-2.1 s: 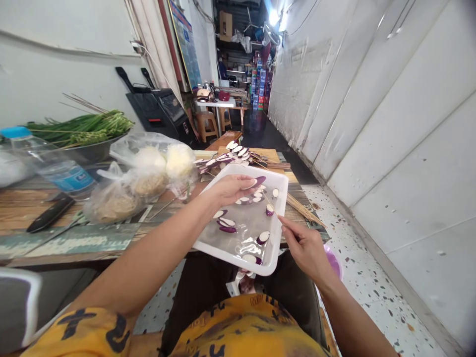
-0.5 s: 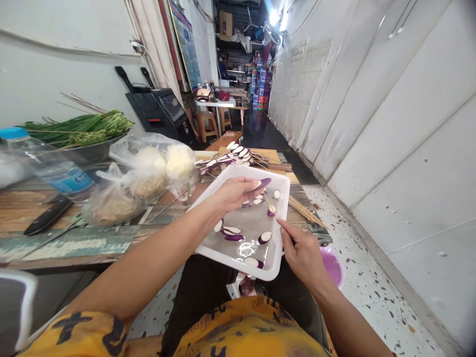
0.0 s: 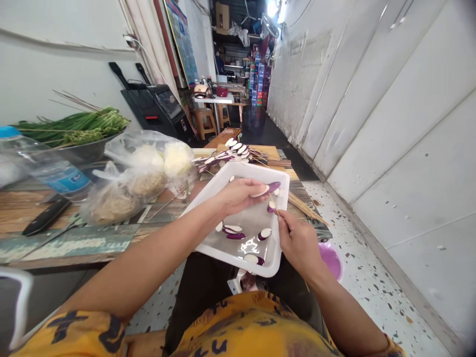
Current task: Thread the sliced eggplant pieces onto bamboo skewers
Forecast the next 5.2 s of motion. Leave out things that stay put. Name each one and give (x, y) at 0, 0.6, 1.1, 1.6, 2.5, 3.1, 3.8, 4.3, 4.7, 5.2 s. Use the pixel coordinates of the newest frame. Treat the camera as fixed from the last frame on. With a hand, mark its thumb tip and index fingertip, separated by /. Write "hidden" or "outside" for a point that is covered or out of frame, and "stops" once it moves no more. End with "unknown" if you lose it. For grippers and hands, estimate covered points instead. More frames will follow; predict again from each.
bamboo skewer: (273, 202) (275, 197) (288, 194) (276, 211) (268, 205) (269, 206) (269, 201) (277, 188) (285, 189) (290, 191)
long purple eggplant slice: (266, 189) (270, 189) (287, 185) (273, 202) (268, 209) (269, 210) (269, 205) (274, 183) (283, 186) (286, 189)
oval eggplant slice: (264, 234) (264, 234) (255, 203) (246, 176) (252, 178) (253, 176) (256, 177) (271, 176) (277, 180) (281, 183)
left hand: (268, 189)/(266, 189) (269, 184)/(269, 184) (267, 239)/(265, 240) (248, 174)/(245, 173) (252, 176)/(249, 174) (253, 175)/(247, 174) (258, 174)/(247, 176) (254, 174)/(254, 177) (265, 196)/(266, 192) (274, 204)/(275, 199)
right hand: (281, 218)/(274, 211) (278, 208)/(272, 209) (292, 207)/(286, 205) (286, 219)/(277, 216) (281, 227)/(272, 223) (282, 228)/(272, 224) (282, 224)/(272, 219) (283, 200)/(275, 197) (291, 204)/(283, 200) (296, 207)/(288, 203)

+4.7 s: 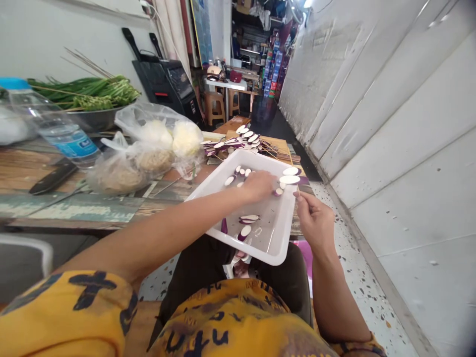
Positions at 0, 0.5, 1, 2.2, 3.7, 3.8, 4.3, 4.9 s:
bamboo skewer: (296, 182) (300, 186) (293, 189) (304, 157) (304, 160) (303, 161) stops
long purple eggplant slice: (294, 179) (297, 183) (292, 189) (307, 158) (307, 165) stops
oval eggplant slice: (292, 172) (296, 175) (290, 179) (305, 147) (304, 152) (301, 154) stops
small eggplant end slice: hidden hidden (264, 164) (287, 176) (284, 185) stops
left hand: (272, 188)/(274, 184) (280, 197)/(282, 191) (269, 161)/(271, 162) (291, 177)/(283, 175) (288, 186)/(285, 185) (286, 189)/(284, 188) (284, 197)/(289, 189) (286, 194)/(285, 192)
right hand: (300, 198)/(292, 193) (305, 202)/(297, 197) (301, 208)/(292, 203) (290, 182)/(287, 189) (292, 187)/(289, 198) (291, 191)/(290, 203) (289, 191)/(291, 201) (291, 198)/(289, 195)

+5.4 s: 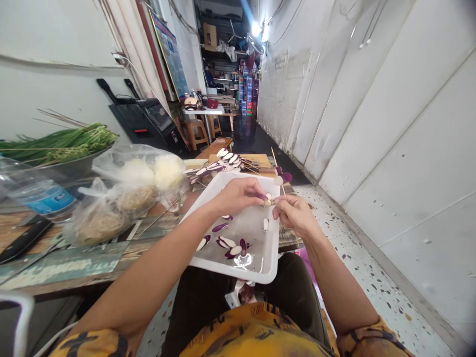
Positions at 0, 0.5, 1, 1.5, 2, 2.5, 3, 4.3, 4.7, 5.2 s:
bamboo skewer: (280, 177) (271, 192) (267, 200) (265, 204) (264, 205) (264, 206) (265, 206) (274, 191) (281, 191) (280, 192)
long purple eggplant slice: (282, 179) (270, 187) (266, 202) (264, 206) (264, 206) (264, 208) (265, 207) (276, 196) (283, 196) (282, 196)
oval eggplant slice: (279, 171) (270, 183) (261, 195) (259, 198) (259, 198) (260, 200) (261, 199) (273, 188) (279, 188) (278, 189)
small eggplant end slice: (265, 199) (250, 178) (242, 173) (242, 173) (243, 173) (247, 177) (250, 179) (268, 181) (274, 181) (273, 182)
left hand: (266, 204)/(262, 198) (262, 187)/(258, 181) (240, 173)/(242, 172) (240, 171)/(241, 172) (241, 172)/(243, 172) (247, 175)/(247, 176) (253, 178)/(251, 180) unknown
right hand: (274, 203)/(274, 207) (267, 206)/(267, 206) (276, 215)/(271, 218) (271, 219)/(266, 221) (271, 220)/(265, 221) (271, 223)/(265, 223) (272, 222)/(266, 221) (282, 210)/(276, 209) (288, 210)/(282, 207) (287, 211)/(281, 209)

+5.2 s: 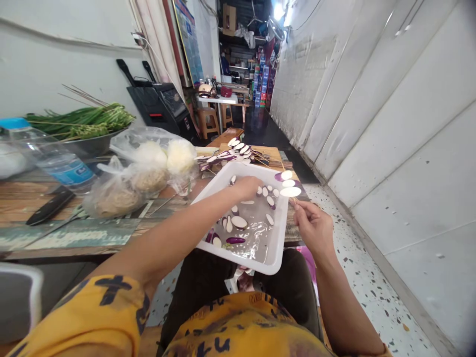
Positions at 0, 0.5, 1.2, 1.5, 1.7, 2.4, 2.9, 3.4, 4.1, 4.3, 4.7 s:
bamboo skewer: (291, 186) (285, 190) (275, 199) (276, 199) (276, 199) (277, 198) (285, 190) (286, 191) (289, 191) (288, 191) (281, 194)
long purple eggplant slice: (292, 191) (286, 195) (277, 204) (278, 204) (278, 203) (279, 203) (287, 196) (288, 196) (292, 196) (290, 195) (284, 199)
oval eggplant slice: (289, 183) (283, 187) (273, 197) (273, 196) (274, 196) (275, 195) (284, 188) (285, 188) (288, 187) (286, 187) (280, 191)
small eggplant end slice: (285, 176) (280, 179) (268, 190) (268, 189) (268, 189) (270, 188) (281, 180) (281, 180) (284, 180) (282, 180) (275, 184)
oval eggplant slice: hidden hidden (259, 178) (260, 175) (261, 175) (266, 180) (276, 173) (276, 173) (279, 172) (278, 173) (270, 177)
left hand: (257, 194)/(264, 191) (253, 217)/(262, 198) (261, 176)/(260, 177) (260, 174)/(261, 172) (260, 174)/(261, 172) (269, 178)/(267, 180) (259, 184)/(258, 188) (258, 208)/(254, 206) (249, 198)/(245, 196) (233, 215)/(226, 209) (245, 235)/(239, 229)
right hand: (296, 207)/(290, 204) (291, 209)/(285, 209) (284, 218)/(278, 216) (286, 217)/(278, 216) (286, 217)/(278, 215) (287, 216)/(278, 215) (293, 211)/(285, 205) (294, 213)/(287, 208) (296, 212)/(290, 206) (295, 211)/(288, 206) (291, 214)/(284, 210)

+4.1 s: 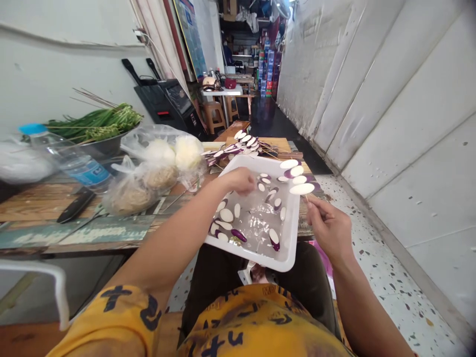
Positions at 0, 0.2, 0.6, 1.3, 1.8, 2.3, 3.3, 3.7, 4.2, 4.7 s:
bamboo skewer: (301, 183) (300, 183) (292, 187) (300, 186) (301, 188) (295, 193) (293, 197) (291, 195) stops
long purple eggplant slice: (304, 188) (303, 188) (295, 192) (303, 192) (303, 192) (300, 198) (297, 203) (295, 200) stops
oval eggplant slice: (300, 179) (298, 180) (291, 184) (298, 183) (298, 184) (294, 189) (291, 194) (290, 192) stops
small eggplant end slice: (295, 172) (293, 172) (286, 176) (294, 174) (294, 175) (289, 181) (285, 187) (283, 185) stops
oval eggplant slice: (290, 164) (288, 164) (280, 169) (289, 167) (290, 168) (283, 175) (280, 179) (278, 177) stops
small eggplant slice: hidden hidden hidden hidden hidden (269, 179) (269, 174) (273, 169) stops
left hand: (258, 192)/(255, 191) (242, 210)/(236, 204) (256, 230)/(249, 224) (268, 189)/(268, 186) (282, 224)/(281, 225) (272, 174)/(270, 176) (276, 171)/(274, 173) (277, 169)/(277, 168) stops
right hand: (310, 206)/(302, 200) (308, 205)/(301, 200) (304, 208)/(296, 204) (310, 209)/(303, 202) (310, 210)/(303, 205) (308, 214)/(300, 212) (304, 218)/(297, 216) (301, 215)/(294, 214) stops

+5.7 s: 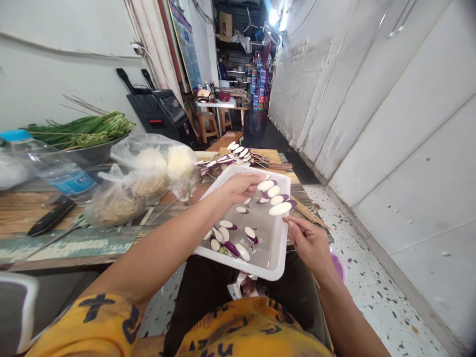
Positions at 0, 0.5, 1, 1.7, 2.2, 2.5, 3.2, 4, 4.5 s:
bamboo skewer: (279, 202) (279, 203) (281, 206) (279, 194) (273, 184) (275, 186) (273, 190) stops
long purple eggplant slice: (282, 208) (282, 209) (284, 211) (281, 199) (276, 190) (278, 194) stops
oval eggplant slice: (278, 199) (278, 200) (280, 202) (278, 190) (274, 180) (277, 183) (273, 188) stops
small eggplant end slice: (272, 191) (272, 192) (274, 194) (273, 181) (269, 173) (271, 174) (267, 178) (268, 181) (269, 183)
oval eggplant slice: (267, 184) (267, 184) (268, 186) (267, 174) (264, 166) (266, 166) (262, 169) stops
small eggplant slice: (266, 177) (265, 176) (267, 178) (266, 167) (263, 160) (265, 161) (261, 163) stops
left hand: (268, 177)/(263, 180) (268, 175)/(264, 178) (272, 179)/(269, 182) (267, 163)/(268, 173) (277, 180)/(277, 182) (280, 184)/(279, 186) (272, 173)/(271, 177) (278, 177)/(276, 182) (265, 164)/(267, 170)
right hand: (289, 222)/(282, 221) (290, 223)/(282, 221) (291, 227)/(284, 223) (289, 217)/(282, 212) (282, 205)/(274, 202) (282, 204)/(275, 202) (282, 207)/(274, 205) stops

